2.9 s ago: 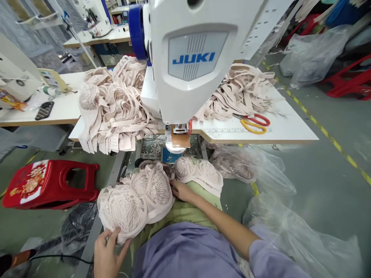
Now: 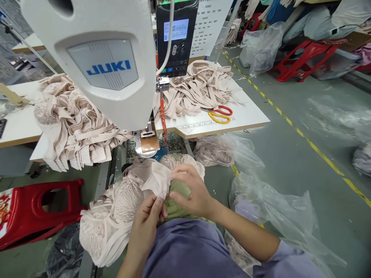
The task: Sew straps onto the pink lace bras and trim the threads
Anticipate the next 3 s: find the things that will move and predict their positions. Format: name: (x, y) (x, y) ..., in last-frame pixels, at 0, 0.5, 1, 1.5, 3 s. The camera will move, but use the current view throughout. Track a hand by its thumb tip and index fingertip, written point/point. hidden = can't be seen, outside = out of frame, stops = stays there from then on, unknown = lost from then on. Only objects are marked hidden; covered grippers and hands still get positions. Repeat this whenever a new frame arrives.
pink lace bra: (148, 181) (151, 181) (147, 193) (164, 192) (126, 164)
left hand: (162, 197)/(166, 213) (160, 193)/(166, 199) (162, 188)/(158, 203) (168, 192)/(176, 176) unknown
right hand: (171, 190)/(168, 176) (191, 165)/(189, 168) (171, 185)/(165, 188) (199, 173)/(192, 176) (152, 151)/(147, 153)

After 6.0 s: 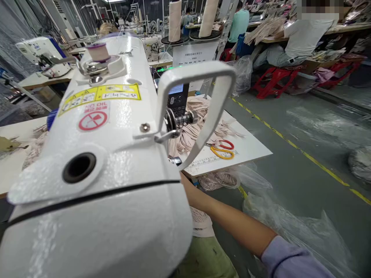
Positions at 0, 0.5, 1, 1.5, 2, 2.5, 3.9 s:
pink lace bra: hidden (171, 229) (151, 242) (154, 239) (154, 236) (188, 275) (191, 265)

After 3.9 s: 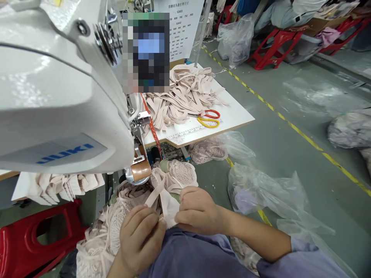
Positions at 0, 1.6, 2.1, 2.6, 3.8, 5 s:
pink lace bra: (163, 204) (187, 169) (166, 173) (168, 178) stops
pink lace bra: hidden (116, 246) (116, 246) (116, 246) (130, 265) hidden
left hand: (159, 220)/(166, 226) (157, 187)/(157, 177) (176, 188)/(173, 181) outside outside unknown
right hand: (176, 220)/(176, 224) (242, 146)/(246, 149) (178, 186)/(167, 177) (143, 217)/(142, 204) (153, 223)/(158, 218) unknown

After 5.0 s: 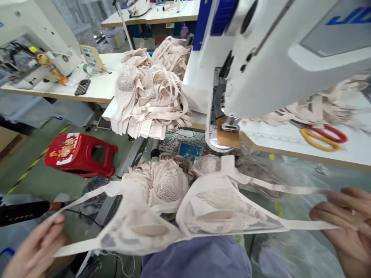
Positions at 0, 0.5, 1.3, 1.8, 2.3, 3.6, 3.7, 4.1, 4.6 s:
pink lace bra: hidden (190, 224) (183, 222) (183, 221) (185, 217) (216, 214) (219, 215) (221, 217) (247, 223)

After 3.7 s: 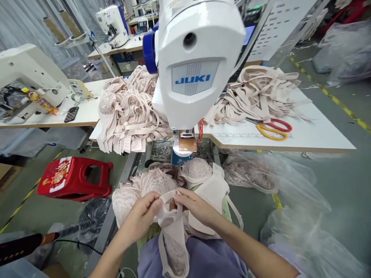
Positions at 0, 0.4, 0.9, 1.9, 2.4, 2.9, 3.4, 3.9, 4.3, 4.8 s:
pink lace bra: (187, 215) (190, 216) (204, 217) (189, 209) (184, 210) (182, 208) (184, 211) (189, 209) (189, 212) (188, 213)
red and yellow handled scissors: (271, 128) (271, 128) (271, 128) (261, 124) (268, 128) (238, 162) (192, 212) (193, 212) (196, 212) (192, 213)
left hand: (161, 200)/(162, 209) (168, 203)/(167, 213) (185, 193)/(180, 209) (169, 188)/(170, 197) (166, 194)/(170, 201) (165, 192)/(169, 195) (165, 195)/(168, 196) (167, 196)/(168, 195) (168, 198)/(168, 197) (168, 199)/(167, 198)
right hand: (172, 196)/(174, 205) (179, 193)/(180, 204) (189, 207)/(185, 190) (258, 125)/(256, 119) (270, 132)/(277, 126) unknown

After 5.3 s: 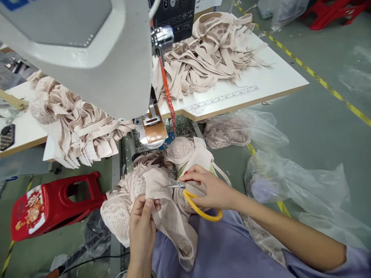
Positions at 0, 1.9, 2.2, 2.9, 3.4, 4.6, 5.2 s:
pink lace bra: (175, 205) (174, 209) (178, 198) (179, 198) (177, 205) (172, 211) (172, 221)
red and yellow handled scissors: (194, 195) (228, 89) stops
small black thread snips on a red cord: (176, 133) hidden (160, 215) (159, 212) (182, 204) (182, 206) (186, 176)
left hand: (150, 199)/(152, 201) (152, 207)/(148, 223) (150, 209)/(154, 213) (150, 207)/(151, 219) (155, 204)/(156, 216) (146, 203)/(146, 218) (154, 220)/(155, 224)

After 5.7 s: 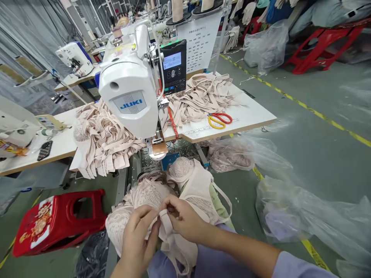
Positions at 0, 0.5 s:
left hand: (154, 224)/(161, 214) (155, 198)/(153, 207)
right hand: (162, 215)/(162, 213) outside/(154, 236)

